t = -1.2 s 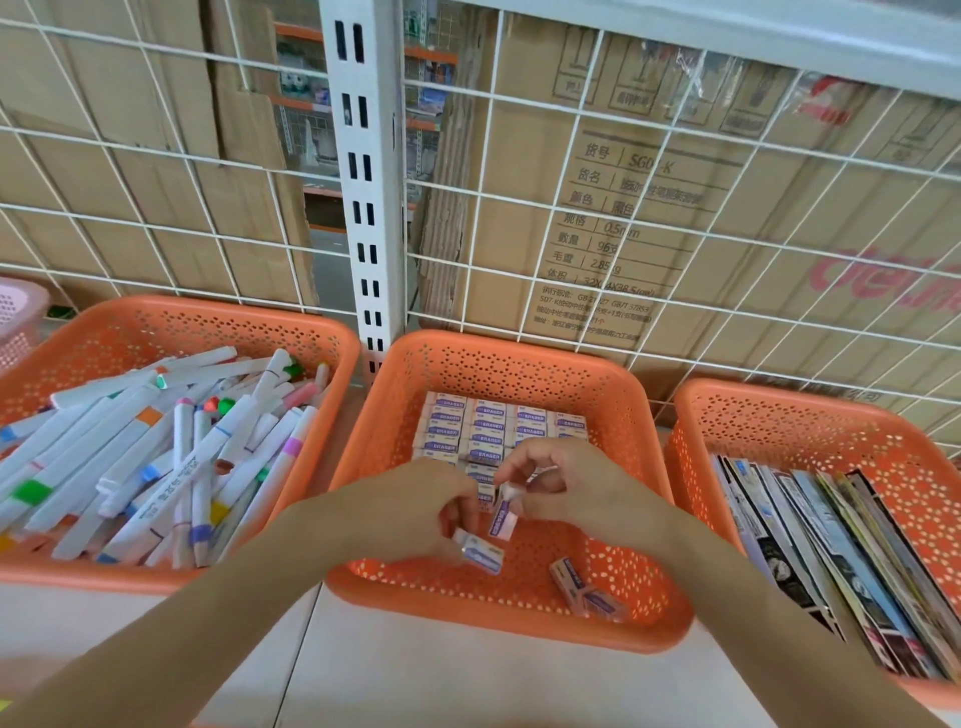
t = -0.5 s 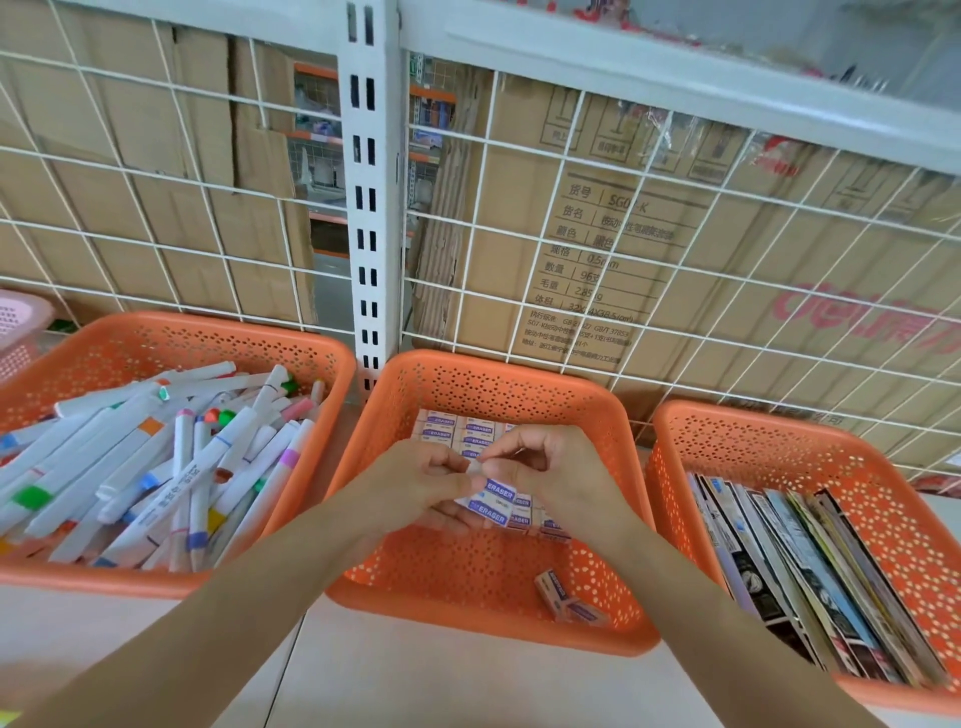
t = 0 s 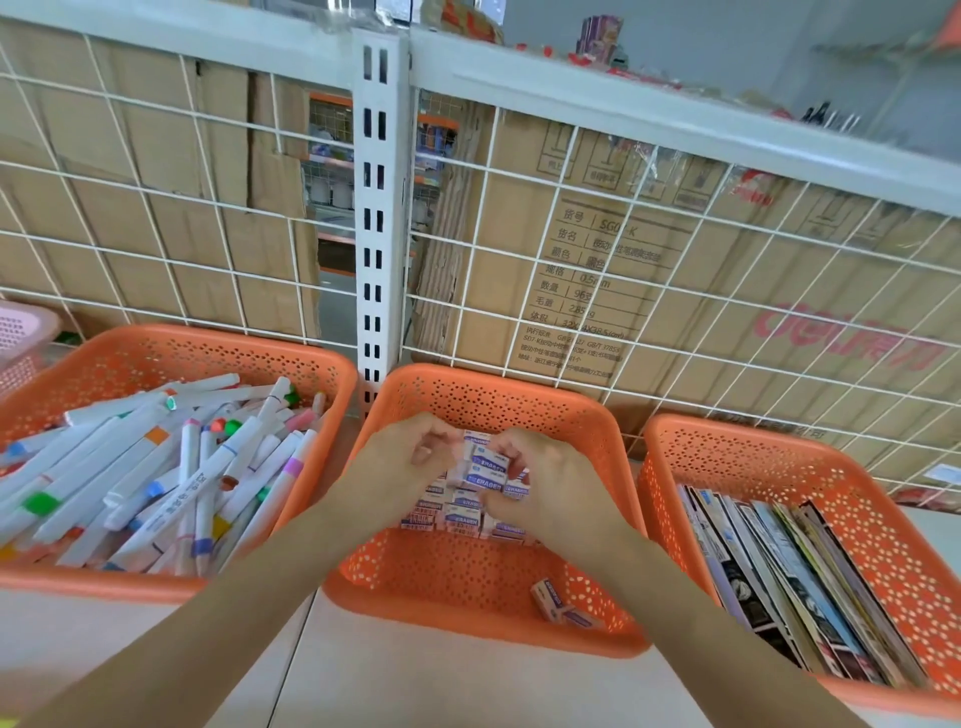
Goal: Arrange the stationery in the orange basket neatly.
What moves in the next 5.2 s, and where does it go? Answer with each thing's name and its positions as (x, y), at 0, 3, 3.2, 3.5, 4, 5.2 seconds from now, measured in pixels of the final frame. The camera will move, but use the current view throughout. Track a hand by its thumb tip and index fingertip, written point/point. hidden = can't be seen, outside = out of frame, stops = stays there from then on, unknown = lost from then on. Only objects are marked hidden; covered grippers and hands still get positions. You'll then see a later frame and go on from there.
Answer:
small white and blue eraser: (547, 599) (595, 492) (599, 495) (571, 515) (556, 483) hidden
small white and blue eraser: (578, 617) hidden (552, 573) (563, 537) (558, 511) hidden
right hand: (479, 488)/(483, 446) (598, 485)/(588, 481) (599, 490)/(584, 475) (571, 504)/(562, 496) (550, 496)/(540, 470) (569, 467)/(568, 447)

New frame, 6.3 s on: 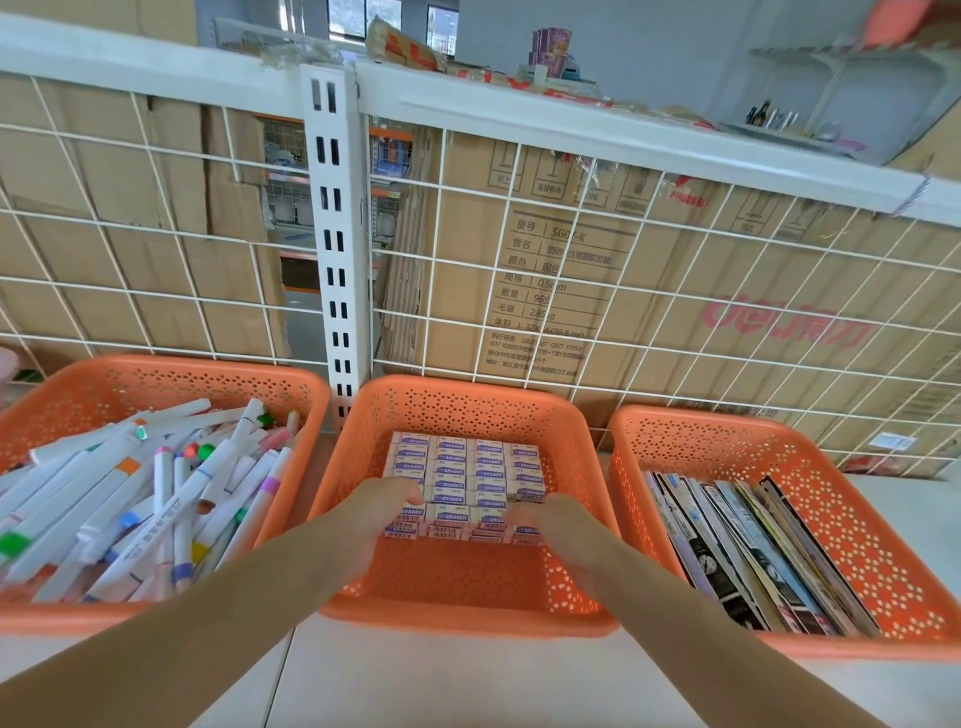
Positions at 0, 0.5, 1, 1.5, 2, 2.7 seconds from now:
left hand: (413, 511)/(402, 510) (423, 499)/(423, 489) (396, 475)/(419, 481) (428, 497)/(441, 465) (417, 507)/(422, 481) (400, 523)/(446, 434)
right hand: (497, 515)/(488, 497) (499, 509)/(490, 493) (501, 510)/(489, 503) (509, 505)/(503, 480) (491, 523)/(480, 486) (509, 513)/(513, 493)

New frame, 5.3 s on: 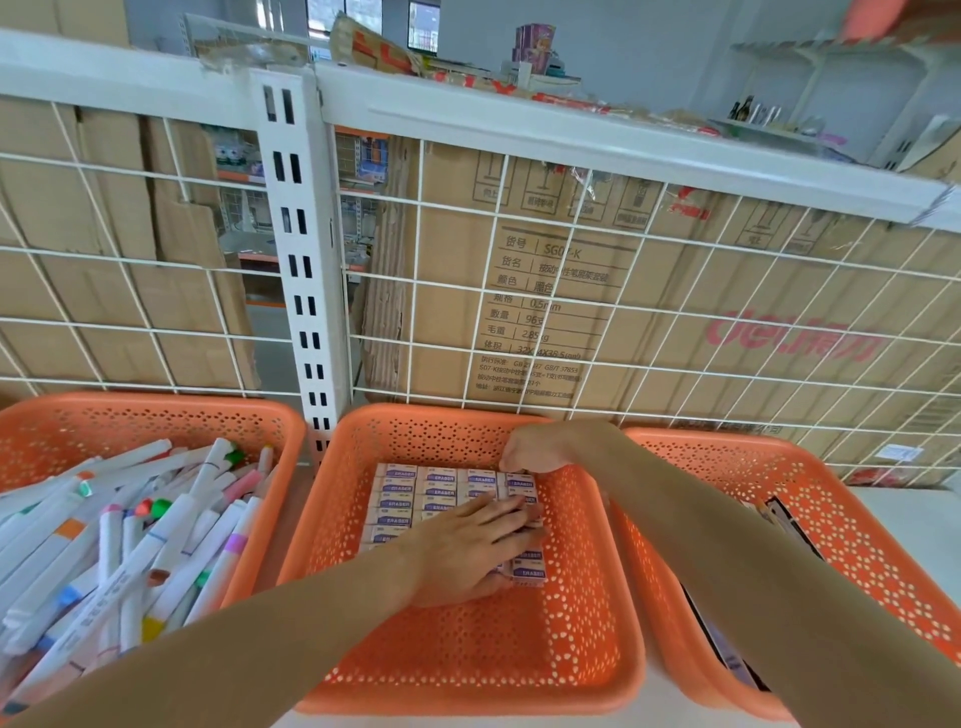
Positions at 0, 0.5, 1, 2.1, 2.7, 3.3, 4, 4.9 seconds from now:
bunch of white markers: (117, 552) (117, 552) (117, 552) (117, 552) (117, 552) (117, 552) (118, 567) (134, 570)
right hand: (509, 447)/(503, 452) (532, 454)/(523, 426) (520, 529)/(510, 512) (478, 564)/(470, 547) (537, 560)/(555, 491) (167, 669)/(254, 573) (155, 490)/(193, 458) (185, 452)/(207, 452)

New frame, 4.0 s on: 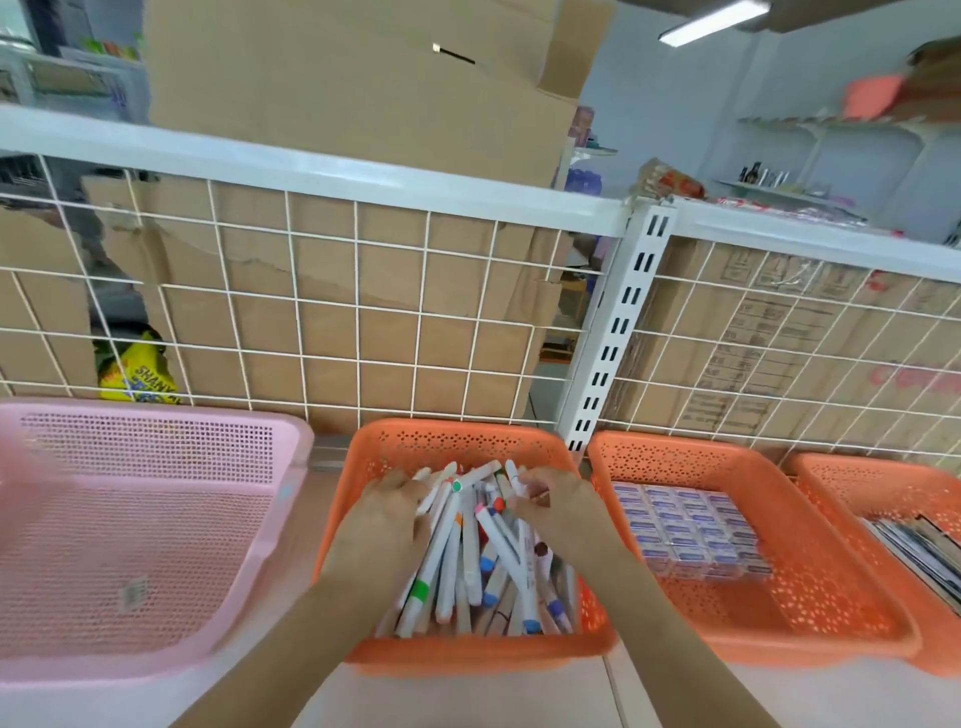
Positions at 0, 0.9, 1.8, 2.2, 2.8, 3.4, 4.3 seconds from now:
bunch of white markers: (475, 552) (463, 559) (458, 559) (463, 554) (469, 557) (471, 560) (469, 572)
left hand: (419, 507)/(436, 479) (467, 471)/(465, 479) (463, 428)/(469, 431) (431, 550)/(423, 528) (480, 558)/(478, 471) (473, 512)/(471, 465) (471, 547)/(483, 470)
right hand: (511, 490)/(514, 468) (502, 465)/(501, 466) (496, 496)/(514, 452) (497, 483)/(500, 451) (523, 516)/(528, 449) (505, 461)/(499, 449) (477, 494)/(474, 443)

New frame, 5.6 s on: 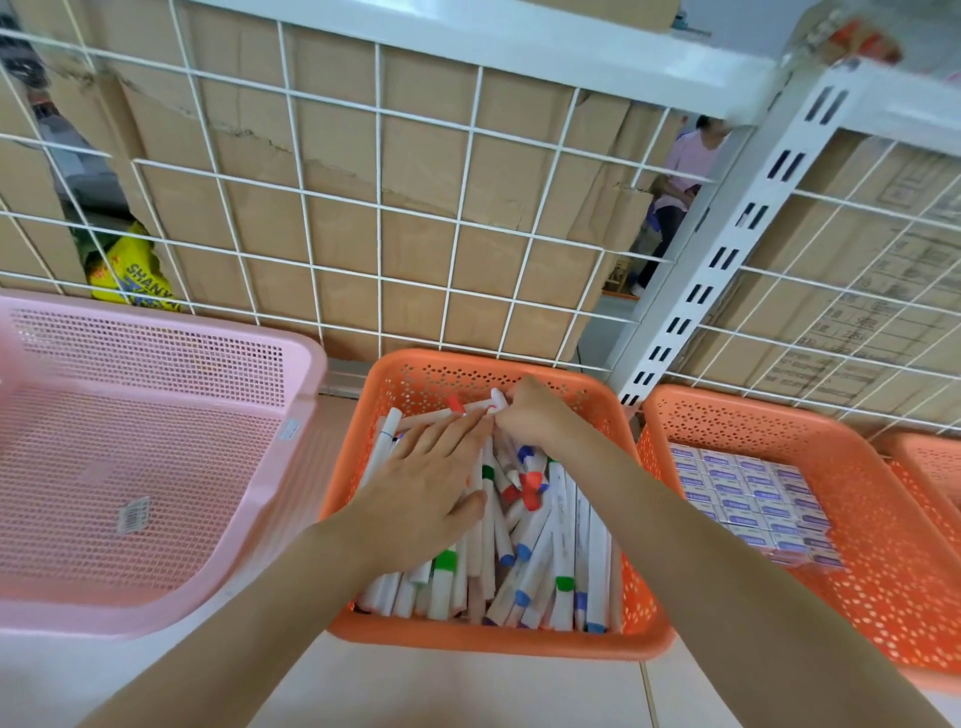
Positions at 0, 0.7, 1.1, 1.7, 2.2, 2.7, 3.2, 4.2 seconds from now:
bunch of white markers: (495, 525) (488, 528) (489, 530) (486, 526) (495, 513) (488, 505) stops
left hand: (484, 493)/(494, 400) (485, 403)/(486, 392) (504, 415)/(514, 416) (513, 430)/(519, 435) (494, 562)/(515, 441) (476, 519)/(512, 416) (479, 513)/(506, 412) (473, 505)/(509, 415)
right hand: (490, 401)/(507, 412) (525, 446)/(529, 444) (555, 420)/(543, 407) (516, 482)/(509, 439) (501, 531)/(477, 548) (469, 559)/(437, 588) (462, 590)/(459, 608) (449, 589)/(450, 588)

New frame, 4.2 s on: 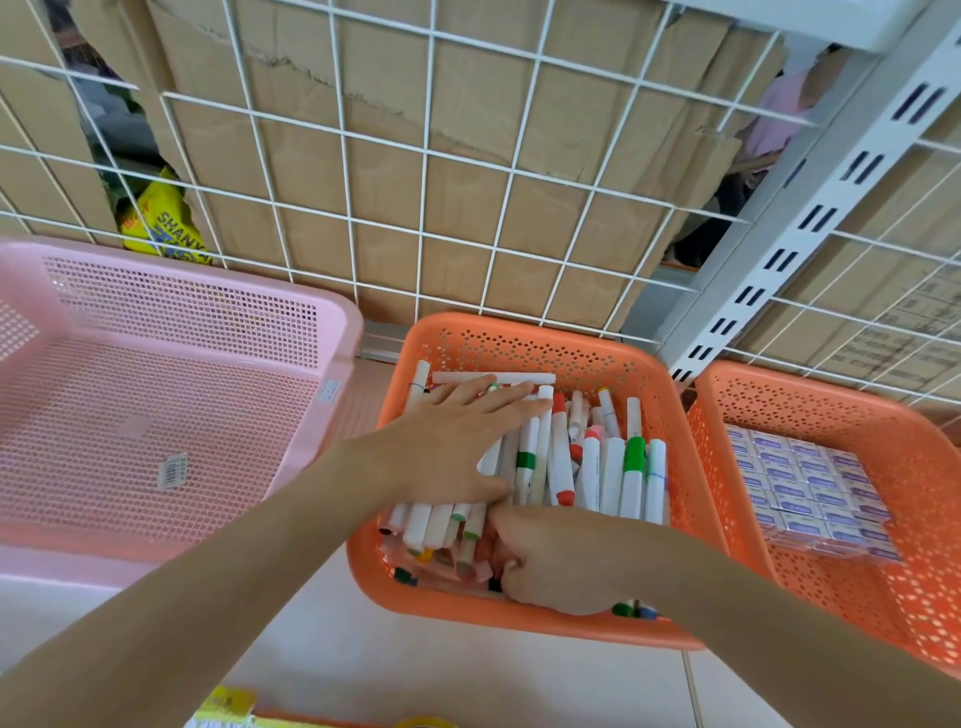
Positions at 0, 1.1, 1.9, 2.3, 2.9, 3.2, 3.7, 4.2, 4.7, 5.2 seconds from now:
bunch of white markers: (533, 480) (536, 480) (538, 500) (539, 498) (529, 493) stops
left hand: (514, 477)/(554, 386) (512, 475)/(542, 395) (521, 501)/(468, 366) (517, 513)/(475, 373) (497, 499)/(486, 366) (526, 467)/(499, 352) (516, 488)/(481, 349) (510, 484)/(450, 382) (503, 485)/(450, 378) (507, 492)/(451, 382)
right hand: (490, 563)/(492, 562) (509, 567)/(491, 569) (598, 474)/(626, 390) (571, 469)/(621, 382) (529, 482)/(557, 377) (533, 461)/(562, 374) (548, 474)/(585, 380) (568, 473)/(630, 371) (534, 488)/(601, 385) (563, 483)/(603, 382)

